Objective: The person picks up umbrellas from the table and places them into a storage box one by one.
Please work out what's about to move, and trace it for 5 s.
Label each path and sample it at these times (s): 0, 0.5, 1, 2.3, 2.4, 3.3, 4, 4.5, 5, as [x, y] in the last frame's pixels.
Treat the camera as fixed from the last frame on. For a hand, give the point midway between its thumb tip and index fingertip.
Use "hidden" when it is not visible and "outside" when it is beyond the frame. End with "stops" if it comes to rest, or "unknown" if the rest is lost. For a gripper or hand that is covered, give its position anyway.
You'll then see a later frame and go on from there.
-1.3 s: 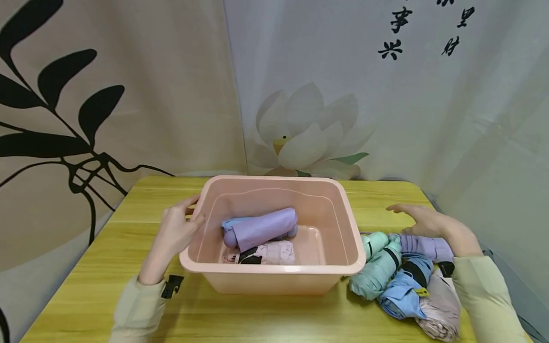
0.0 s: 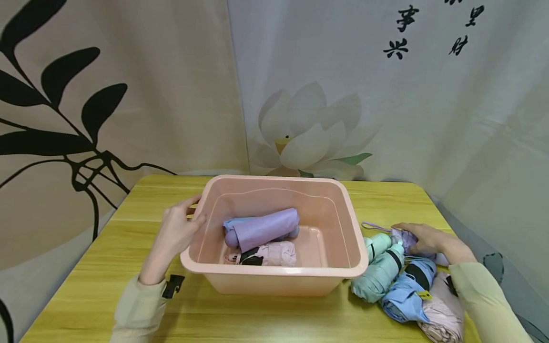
lavender folded umbrella with wrist strap: [420, 247] [420, 245] [416, 237] [406, 199] [405, 196] [373, 173] [339, 169] [303, 180] [279, 195]
right hand: [395, 238] [394, 235] [395, 228] [382, 195] [380, 193] [350, 172] [314, 172] [277, 183] [255, 198]

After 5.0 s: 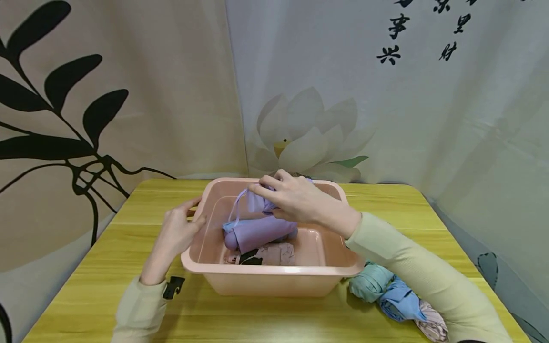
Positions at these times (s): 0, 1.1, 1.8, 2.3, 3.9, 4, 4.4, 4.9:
lavender folded umbrella with wrist strap: [278, 195] [267, 211] stops
mint green folded umbrella: [368, 247] [368, 247] [368, 247] [368, 247] hidden hidden [368, 241] [376, 226]
right hand: [255, 198] [245, 213] [254, 205] [307, 189] unknown

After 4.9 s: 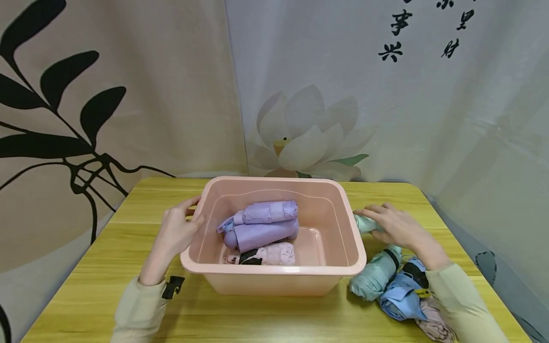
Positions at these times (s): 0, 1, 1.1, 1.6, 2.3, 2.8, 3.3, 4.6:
mint green folded umbrella: [377, 225] [378, 196] [376, 193] [353, 178] [323, 176] [297, 180] [277, 196] [252, 211]
right hand: [359, 223] [360, 194] [357, 191] [338, 179] [302, 179] [272, 186] [253, 197] [243, 206]

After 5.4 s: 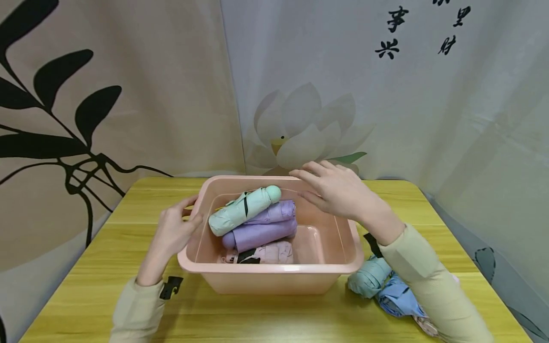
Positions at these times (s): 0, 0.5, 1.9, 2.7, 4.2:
teal folded umbrella: [373, 273] [373, 273] [375, 264] [388, 241] [381, 197]
right hand: [294, 183] [357, 201] [360, 263] [370, 240] [371, 196]

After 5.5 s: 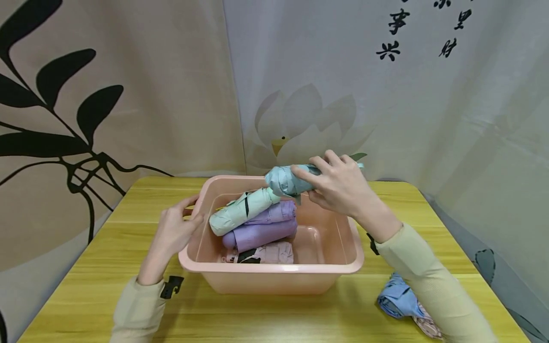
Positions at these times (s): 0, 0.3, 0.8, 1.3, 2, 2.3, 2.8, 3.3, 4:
teal folded umbrella: [309, 177] [288, 182] [265, 195] [262, 202] [262, 207] [261, 211] [267, 260] stops
right hand: [296, 179] [274, 186] [251, 196] [248, 205] [245, 207] [244, 213] [244, 213] [277, 208] [353, 220]

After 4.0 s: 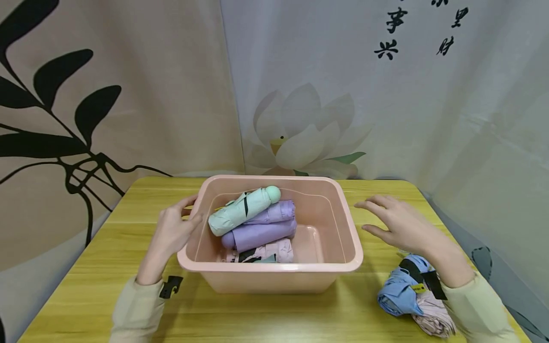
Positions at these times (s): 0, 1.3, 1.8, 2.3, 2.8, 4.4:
blue folded umbrella: [404, 285] [404, 286] [402, 285] [396, 279] [393, 276] [380, 222]
right hand: [352, 218] [387, 297] [387, 299] [373, 285] [375, 282] [366, 226]

